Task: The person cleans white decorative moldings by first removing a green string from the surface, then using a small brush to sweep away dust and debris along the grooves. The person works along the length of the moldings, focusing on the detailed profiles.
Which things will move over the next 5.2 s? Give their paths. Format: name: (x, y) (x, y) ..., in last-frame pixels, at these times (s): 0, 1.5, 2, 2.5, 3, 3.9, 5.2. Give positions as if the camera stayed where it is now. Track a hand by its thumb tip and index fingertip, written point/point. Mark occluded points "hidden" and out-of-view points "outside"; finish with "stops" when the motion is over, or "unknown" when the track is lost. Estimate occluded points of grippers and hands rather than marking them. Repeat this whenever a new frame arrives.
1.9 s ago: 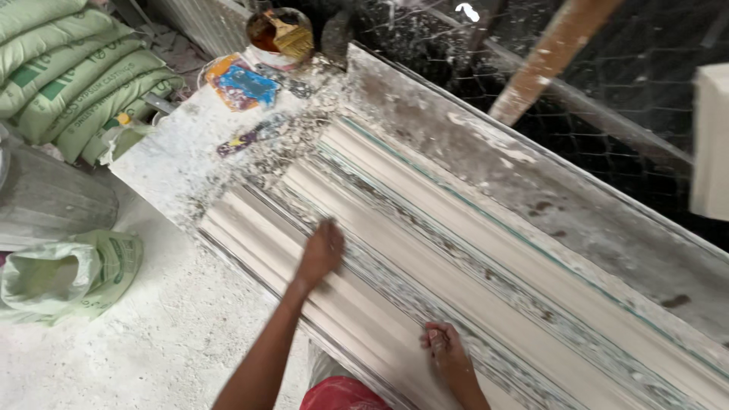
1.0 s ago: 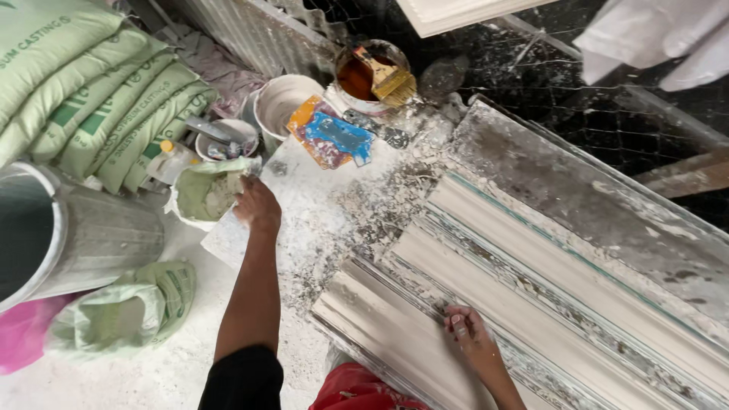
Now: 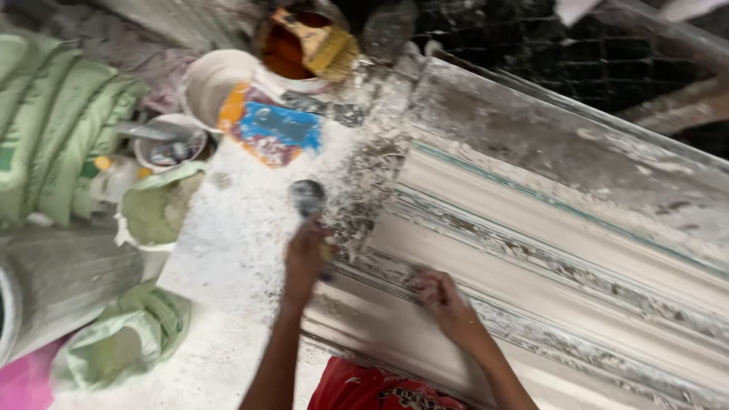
putty knife with purple and yellow handle: (313, 221) (481, 245) (450, 239) (411, 201) (438, 207) (493, 231) (575, 262)
left hand: (320, 230)/(328, 224) (421, 230)/(421, 226) (432, 258)/(428, 249) (385, 211)/(399, 202) (399, 202)/(426, 200) (449, 225)/(472, 222) (531, 252)/(536, 246)
right hand: (424, 296)/(424, 271) (452, 255)/(450, 229) (448, 277)/(454, 248) (581, 302)/(606, 297) (570, 299)/(589, 292) (570, 302)/(595, 294) (654, 328)/(677, 324)

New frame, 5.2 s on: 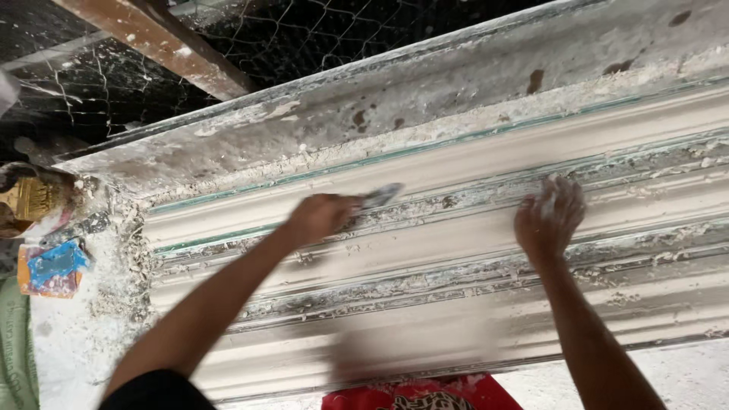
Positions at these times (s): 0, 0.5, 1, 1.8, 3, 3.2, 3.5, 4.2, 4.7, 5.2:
putty knife with purple and yellow handle: (364, 202) (350, 209) (357, 210) (385, 211) (388, 209) (392, 202) (436, 194) (448, 187) (521, 162) (595, 149)
left hand: (353, 211)/(363, 200) (328, 221)/(344, 209) (337, 218)/(350, 208) (387, 223)/(390, 212) (366, 221)/(389, 205) (367, 216)/(391, 199) (408, 203)/(424, 193) (417, 203)/(435, 189) (494, 176)/(511, 160) (566, 163)/(573, 150)
right hand: (526, 196)/(540, 179) (544, 204)/(559, 181) (552, 205)/(563, 180) (547, 211)/(561, 186) (537, 212)/(557, 183) (534, 211)/(555, 182) (532, 205)/(551, 180) (516, 212)/(533, 187) (507, 212)/(519, 201) (720, 144)/outside

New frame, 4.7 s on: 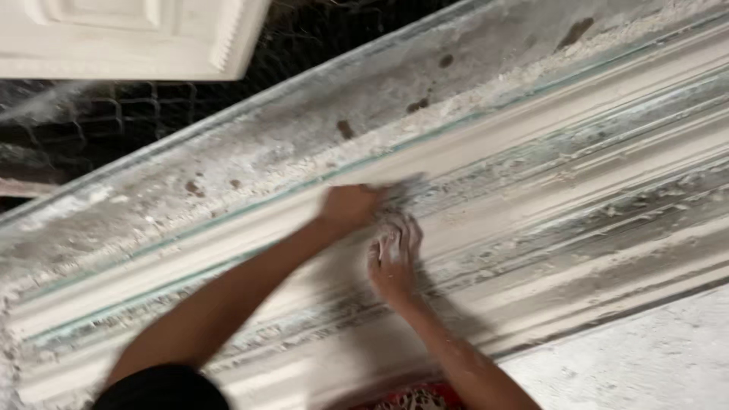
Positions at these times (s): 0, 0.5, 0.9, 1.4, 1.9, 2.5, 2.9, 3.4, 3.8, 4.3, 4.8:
putty knife with purple and yellow handle: (393, 189) (458, 167) (467, 174) (497, 155) (459, 171) (575, 133) (546, 135) (542, 134) (540, 134) (628, 100) (726, 66)
left hand: (370, 207)/(385, 189) (434, 184)/(442, 170) (449, 188)/(455, 178) (482, 164)/(492, 145) (463, 179)/(472, 155) (562, 139)/(577, 116) (536, 148)/(546, 130) (617, 97)/(613, 101) (540, 142)/(535, 135) (631, 107)/(617, 106) (682, 82)/(675, 88)
right hand: (384, 240)/(393, 228) (565, 146)/(577, 128) (560, 155)/(568, 142) (537, 169)/(548, 156) (711, 103)/(713, 89) (704, 111)/(713, 94) (703, 109)/(710, 91) (664, 123)/(680, 98) outside outside outside

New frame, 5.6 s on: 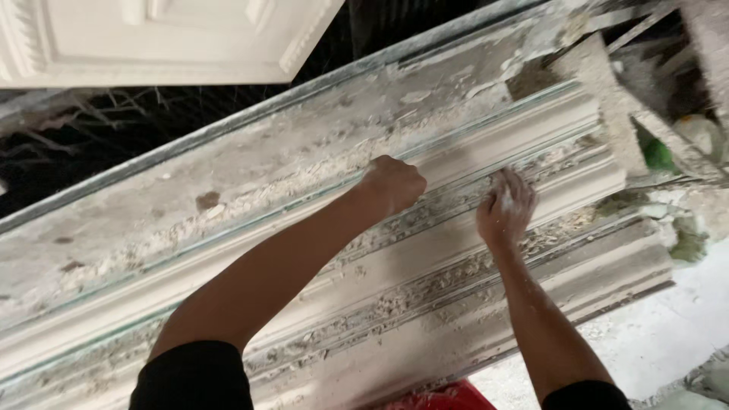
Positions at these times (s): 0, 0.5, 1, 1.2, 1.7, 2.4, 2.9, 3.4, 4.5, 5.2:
putty knife with purple and yellow handle: (384, 219) (369, 232) (410, 201) (383, 210) (414, 188) (396, 199) (413, 195) (406, 194) (407, 191) (476, 160)
left hand: (389, 204)/(384, 204) (341, 253)/(362, 229) (390, 213)/(394, 206) (370, 223)/(375, 208) (385, 207)/(390, 199) (379, 206)/(381, 200) (389, 203)/(396, 191) (391, 219)/(397, 198) (401, 200)/(418, 179) (464, 177)/(465, 166)
right hand: (495, 192)/(499, 171) (495, 194)/(497, 173) (494, 191)/(498, 171) (493, 194)/(496, 174) (490, 195)/(492, 177) (485, 198)/(490, 177) (487, 199)/(489, 178) (481, 200)/(486, 180) (534, 166)/(550, 144) (539, 161)/(554, 143)

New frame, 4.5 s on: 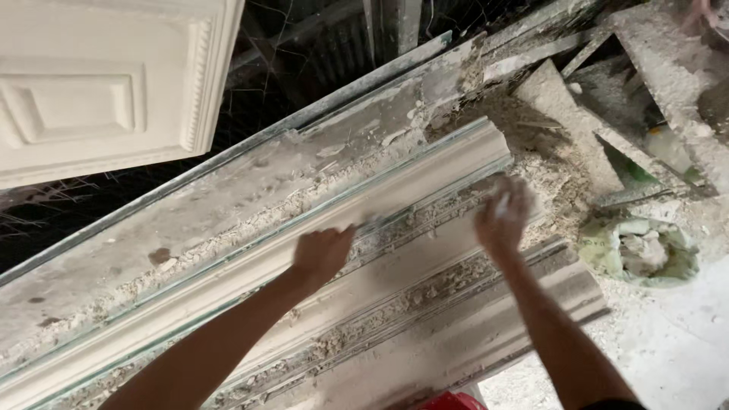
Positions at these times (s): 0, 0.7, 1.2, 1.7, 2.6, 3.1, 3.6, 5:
putty knife with purple and yellow handle: (359, 229) (423, 194) (418, 197) (395, 216) (285, 282) (303, 391) outside outside
left hand: (353, 238)/(369, 216) (411, 212)/(414, 201) (415, 205)/(426, 190) (378, 232)/(393, 210) (278, 303)/(284, 289) (320, 401)/(307, 397) outside outside
right hand: (484, 194)/(493, 173) (492, 188)/(507, 169) (491, 190)/(504, 173) (493, 191)/(506, 175) (510, 161)/(523, 153) (336, 279)/(342, 276) outside outside

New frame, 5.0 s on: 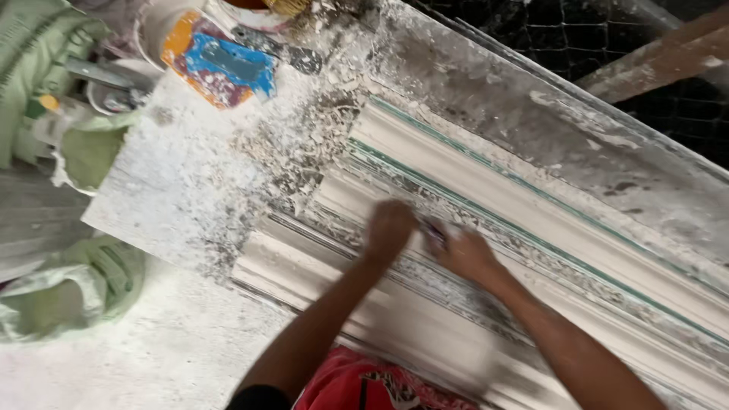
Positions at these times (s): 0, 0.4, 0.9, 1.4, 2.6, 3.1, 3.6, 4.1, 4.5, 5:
putty knife with purple and yellow handle: (434, 232) (432, 234) (461, 232) (464, 230) (443, 228) (411, 230) (409, 219) (430, 234) (394, 209) (438, 223)
left hand: (406, 211)/(406, 210) (394, 207)/(394, 206) (355, 230)/(356, 207) (339, 233)/(333, 210) (425, 231)/(433, 224) (383, 229)/(401, 221) (389, 218)/(408, 216) (401, 224)/(421, 225) (383, 209)/(401, 206) (437, 227)/(436, 221)
right hand: (427, 238)/(427, 221) (407, 230)/(408, 208) (449, 236)/(445, 225) (455, 229)/(454, 226) (549, 340)/(579, 338) (537, 339)/(569, 340) (535, 335)/(571, 338) (529, 334)/(566, 335) (526, 338)/(559, 339) (519, 342)/(551, 342)

